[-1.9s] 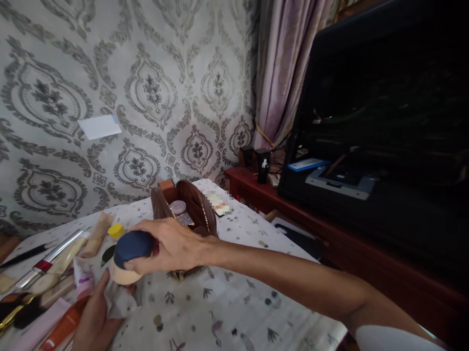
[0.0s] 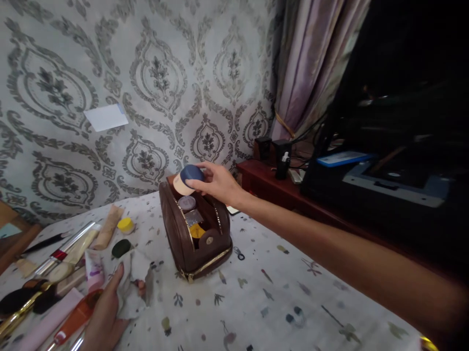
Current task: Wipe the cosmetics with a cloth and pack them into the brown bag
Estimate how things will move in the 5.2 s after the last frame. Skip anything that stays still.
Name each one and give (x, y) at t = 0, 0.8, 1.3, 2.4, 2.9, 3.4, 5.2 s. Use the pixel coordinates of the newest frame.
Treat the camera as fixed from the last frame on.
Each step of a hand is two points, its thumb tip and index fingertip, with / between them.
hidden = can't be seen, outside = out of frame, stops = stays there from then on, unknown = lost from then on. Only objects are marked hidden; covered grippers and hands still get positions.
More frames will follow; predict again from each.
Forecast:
beige jar with navy lid: (188, 179) (179, 189) hidden hidden (191, 197) (188, 202) (188, 202)
right hand: (185, 182)/(189, 169) (185, 195)/(182, 189) (186, 191)/(181, 191) (197, 199)/(188, 201) (191, 189)/(186, 192) (140, 263)/(150, 269) outside

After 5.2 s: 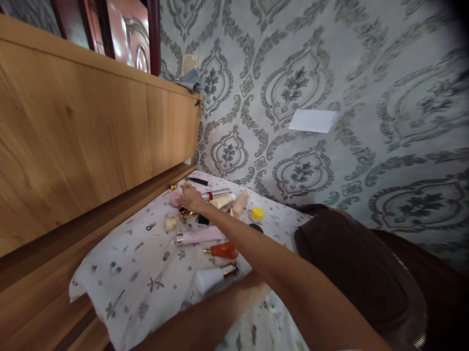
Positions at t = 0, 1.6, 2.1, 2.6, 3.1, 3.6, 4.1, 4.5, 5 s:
white wiping cloth: hidden hidden (275, 257) (288, 270) (306, 286) (286, 256) (318, 290) (294, 264) (282, 254)
small pink jar: (176, 199) (353, 323) (389, 329) (383, 325) (398, 350) (383, 330) (379, 334) (376, 337) (379, 333)
right hand: (178, 201)/(181, 189) (304, 275)/(278, 272) (313, 281)/(296, 271) (309, 288)/(297, 279) (303, 296)/(289, 279) (306, 300)/(290, 284) (317, 297)/(294, 298) (307, 280)/(281, 293) (307, 289)/(287, 286)

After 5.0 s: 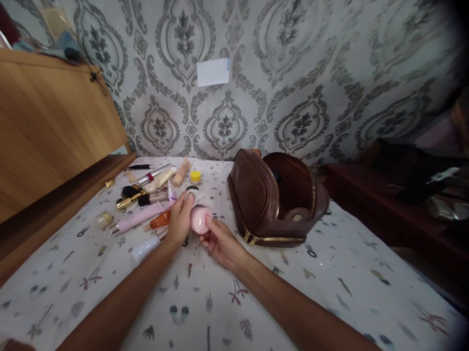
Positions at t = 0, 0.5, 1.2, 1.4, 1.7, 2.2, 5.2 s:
white wiping cloth: (192, 199) (204, 207) (195, 198) (212, 207) (198, 203) (206, 204) (200, 221)
small pink jar: (200, 219) (199, 223) (206, 214) (212, 216) (211, 211) (214, 210) (271, 146)
left hand: (194, 193)/(197, 200) (195, 193)/(199, 201) (191, 195)/(197, 193) (204, 206)/(209, 196) (196, 200)/(202, 191) (201, 204)/(205, 193) (199, 202)/(197, 206)
right hand: (206, 216)/(201, 221) (203, 219)/(198, 224) (211, 211)/(208, 211) (213, 210)/(210, 211) (214, 211)/(206, 213) (215, 205)/(206, 211) (272, 148)/(275, 144)

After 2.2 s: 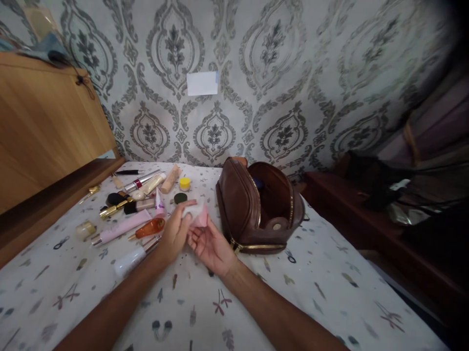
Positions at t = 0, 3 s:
white wiping cloth: (193, 213) (187, 229)
small pink jar: (201, 218) (255, 157)
left hand: (187, 213)/(192, 202) (187, 209)/(184, 213)
right hand: (202, 213)/(193, 219) (255, 159)/(259, 155)

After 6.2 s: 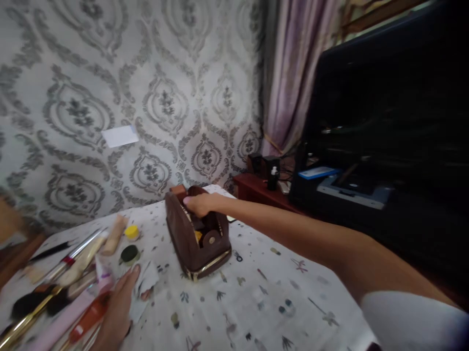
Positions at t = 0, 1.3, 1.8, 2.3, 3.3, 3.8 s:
white wiping cloth: (144, 289) hidden hidden (127, 288) (122, 304) hidden
white bottle with silver cap: hidden (114, 347) (109, 340) (150, 249) (141, 287) (143, 285)

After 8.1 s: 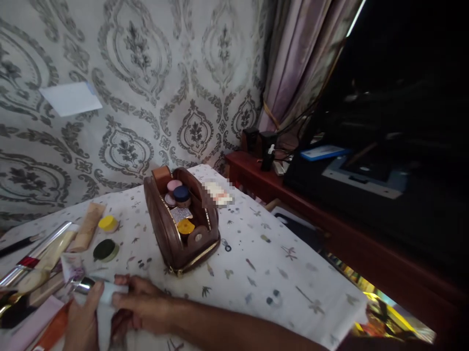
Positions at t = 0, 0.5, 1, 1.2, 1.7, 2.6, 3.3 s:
white wiping cloth: (103, 317) (114, 311) (100, 329) (94, 340) (89, 341) (95, 350) (101, 349)
white bottle with silver cap: (103, 291) (108, 278) (99, 293) (93, 305) (93, 308) (106, 311) (114, 312)
left hand: (106, 276)/(103, 277) (114, 282)/(114, 276) (71, 291)/(111, 279) (68, 295)/(105, 277) (72, 298)/(97, 288) (95, 300)/(116, 299) (99, 283)/(127, 303)
right hand: (116, 303)/(110, 285) (117, 273)/(115, 300) (98, 306)/(108, 304) (94, 312)/(104, 320) (84, 339)/(96, 324) (109, 299)/(112, 285) (111, 287)/(121, 280)

